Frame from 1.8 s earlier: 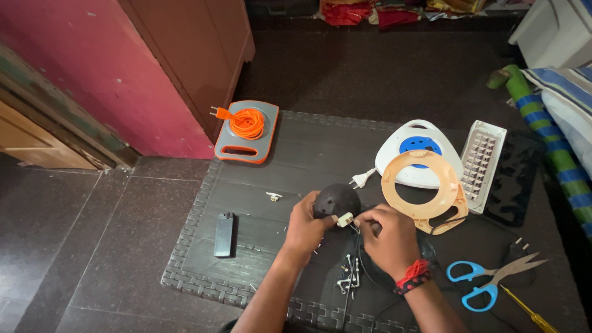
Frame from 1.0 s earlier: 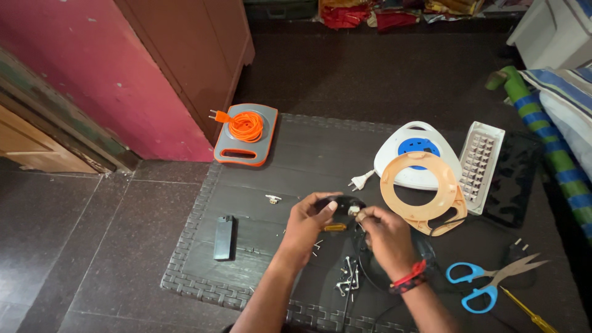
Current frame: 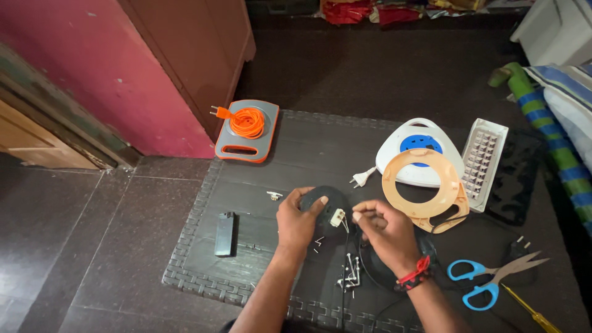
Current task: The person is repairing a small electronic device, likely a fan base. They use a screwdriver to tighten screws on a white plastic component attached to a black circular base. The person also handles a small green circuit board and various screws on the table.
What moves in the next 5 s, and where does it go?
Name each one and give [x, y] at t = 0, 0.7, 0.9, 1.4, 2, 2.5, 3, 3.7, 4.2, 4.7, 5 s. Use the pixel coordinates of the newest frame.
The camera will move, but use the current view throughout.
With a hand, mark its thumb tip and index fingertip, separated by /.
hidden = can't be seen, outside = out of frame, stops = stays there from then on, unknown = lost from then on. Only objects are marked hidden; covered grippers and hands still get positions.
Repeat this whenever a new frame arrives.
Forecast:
black circular base plate: [325, 208] [324, 212] [327, 214] [322, 202] [294, 208] [308, 257] [310, 291] [320, 261] [328, 251] stops
white plastic connector with cord: [338, 217] [335, 228] [338, 230] [322, 217] [294, 219] [318, 262] [307, 303] [316, 264] [321, 253] stops
black socket insert with metal contact strips: [350, 273] [350, 273] [350, 273] [350, 273] [362, 280] [350, 271] [360, 298] [329, 284] [338, 266] [334, 267] [330, 267]
left hand: [324, 200]/[316, 191] [329, 203]/[318, 198] [329, 206]/[320, 200] [315, 206]/[320, 201] [283, 209]/[282, 204] [308, 263]/[294, 240] [313, 315]/[293, 260] [312, 266]/[323, 237] [317, 260]/[333, 229] [333, 267]/[330, 226] [326, 268]/[330, 229]
right hand: [356, 218]/[356, 214] [352, 226]/[348, 222] [356, 230]/[351, 229] [360, 225]/[355, 223] [364, 284]/[361, 266] [343, 278]/[350, 253] [348, 297]/[351, 263] [336, 296]/[325, 252] [341, 283]/[337, 238] [337, 284]/[328, 240] [328, 285]/[329, 236]

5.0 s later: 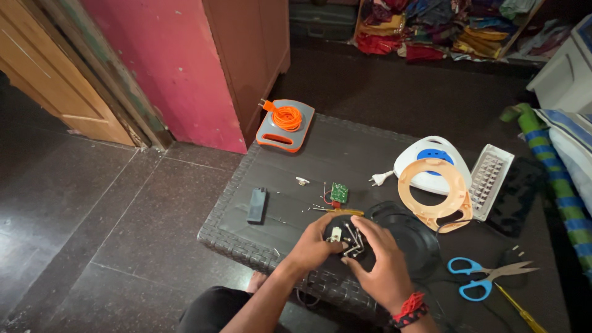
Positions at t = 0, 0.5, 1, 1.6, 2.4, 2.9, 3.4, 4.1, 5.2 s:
black circular base plate: [342, 235] [342, 236] [342, 235] [342, 235] [336, 231] [271, 203] [257, 205] [239, 209] [241, 212]
white plastic connector with cord: [336, 234] [335, 234] [335, 235] [333, 235] [326, 232] [260, 205] [247, 209] [229, 216] [240, 222]
black socket insert with metal contact strips: [352, 240] [353, 242] [354, 242] [354, 242] [345, 236] [276, 198] [262, 201] [246, 206] [250, 208]
left hand: [343, 248]/[350, 217] [340, 250]/[348, 219] [348, 247]/[350, 219] [348, 247]/[347, 218] [342, 237]/[339, 217] [274, 195]/[261, 196] [261, 198]/[255, 202] [240, 202]/[233, 204] [240, 209]/[237, 211]
right hand: [346, 260]/[353, 218] [347, 260]/[350, 220] [343, 262]/[349, 222] [343, 260]/[348, 221] [351, 237]/[352, 222] [339, 235]/[337, 231] [333, 233]/[334, 223] [313, 232]/[317, 212] [285, 231]/[285, 222]

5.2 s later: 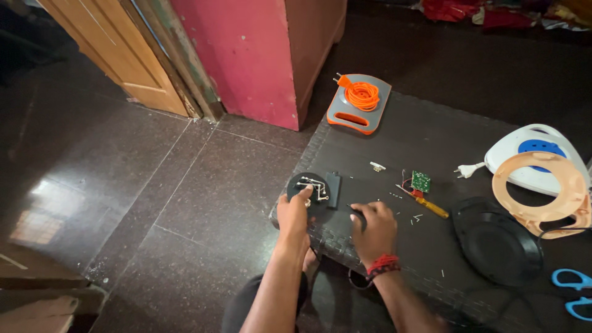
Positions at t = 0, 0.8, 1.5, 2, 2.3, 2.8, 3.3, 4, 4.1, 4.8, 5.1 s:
black circular base plate: [307, 191] [323, 203] [359, 185] [412, 197] [437, 220] [423, 207] [493, 203] [516, 225] [521, 229] [450, 214] [435, 206]
white plastic connector with cord: [306, 202] [322, 211] [358, 197] [409, 207] [440, 224] [416, 206] [485, 198] [467, 207] [463, 209] [442, 221] [426, 213]
black socket insert with metal contact strips: [313, 188] [329, 197] [364, 181] [418, 192] [442, 212] [428, 200] [501, 201] [482, 205] [478, 206] [457, 210] [442, 205]
dark gray lighter: [333, 190] [333, 190] [333, 190] [333, 190] [333, 190] [348, 199] [375, 159] [590, 212] outside stops
left hand: [308, 188]/[302, 190] [319, 199]/[312, 197] [355, 186]/[338, 180] [411, 194]/[406, 191] [445, 208]/[434, 201] [356, 182]/[320, 161] [375, 169]/[357, 148] outside outside [452, 225]/[443, 212] [437, 216]/[430, 205]
right hand: [354, 215]/[354, 205] [367, 207]/[367, 206] [424, 219]/[421, 211] [447, 209]/[444, 207] [453, 213]/[443, 211] [451, 207]/[436, 203] [528, 209]/[514, 198] [544, 225]/[534, 219] [543, 220]/[532, 215] [470, 207]/[463, 203] [463, 203]/[460, 201]

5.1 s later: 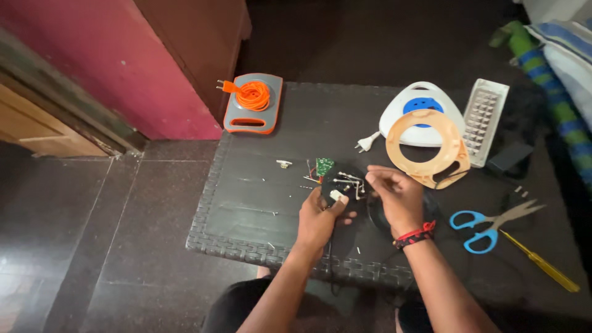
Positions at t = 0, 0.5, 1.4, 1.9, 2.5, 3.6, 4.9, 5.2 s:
black circular base plate: [343, 187] [331, 187] [325, 189] [332, 194] [332, 191] [329, 188] stops
black socket insert with metal contact strips: [349, 184] [334, 178] [329, 185] [333, 189] [333, 185] [330, 180] stops
left hand: [345, 197]/[340, 187] [336, 197]/[328, 185] [333, 202]/[328, 189] [334, 201]/[331, 194] [333, 200]/[329, 194] [317, 190]/[325, 189] [322, 195]/[320, 190] [322, 194]/[303, 174]
right hand: [370, 177]/[369, 176] [357, 183]/[353, 174] [340, 191]/[338, 185] [341, 192]/[338, 185] [365, 188]/[361, 181] [359, 192]/[360, 187] [338, 193]/[339, 186] [332, 198]/[331, 190]

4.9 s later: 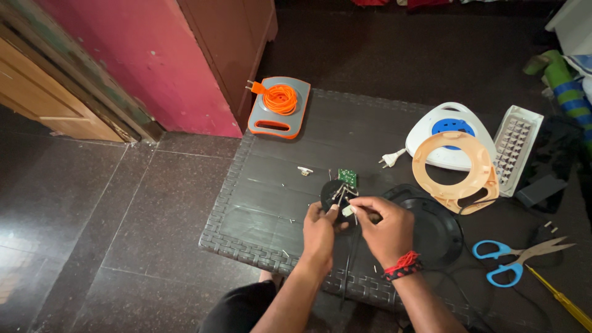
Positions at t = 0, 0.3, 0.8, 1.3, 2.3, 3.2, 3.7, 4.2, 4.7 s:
black circular base plate: [339, 199] [339, 201] [351, 207] [352, 207] [346, 208] [349, 209] [352, 208] [355, 201] [356, 198]
white plastic connector with cord: [349, 211] [347, 212] [354, 217] [355, 218] [349, 222] [353, 222] [357, 218] hidden hidden
black socket insert with metal contact strips: [344, 193] [343, 193] [358, 195] [356, 196] [350, 201] [354, 199] [356, 198] [361, 193] [361, 191]
left hand: [334, 206]/[331, 200] [336, 206]/[317, 184] [342, 208]/[346, 196] [344, 206]/[347, 204] [346, 208]/[343, 207] [351, 210]/[348, 205] [349, 208]/[333, 182] [351, 217]/[331, 186] [349, 218]/[339, 186]

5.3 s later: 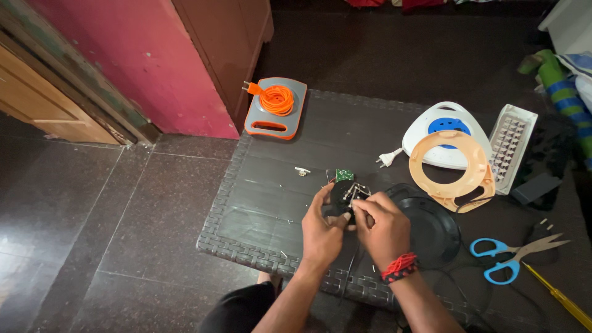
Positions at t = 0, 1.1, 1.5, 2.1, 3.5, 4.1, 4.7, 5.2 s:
black circular base plate: [349, 199] [369, 199] [429, 214] [389, 206] [323, 207] [333, 210] [357, 221] [361, 224]
white plastic connector with cord: hidden [377, 207] [434, 225] [390, 216] [318, 214] [330, 215] [351, 230] [355, 232]
black socket insert with metal contact strips: [355, 192] [371, 190] [432, 206] [393, 198] [325, 199] [337, 201] [362, 216] [367, 219]
small amber tester screwdriver: hidden hidden [359, 196] [359, 196] [349, 177] [377, 194] [389, 202] [383, 205]
left hand: [346, 215]/[334, 185] [363, 215]/[351, 184] [418, 228]/[410, 195] [375, 213]/[370, 188] [303, 205]/[310, 191] [321, 200]/[325, 190] [350, 219]/[349, 203] [354, 222]/[356, 205]
right hand: [355, 207]/[356, 201] [400, 202]/[398, 198] [554, 283]/[571, 270] [470, 240]/[475, 232] [373, 189]/[363, 174] [404, 186]/[395, 181] [404, 192]/[399, 177] [393, 200]/[387, 182]

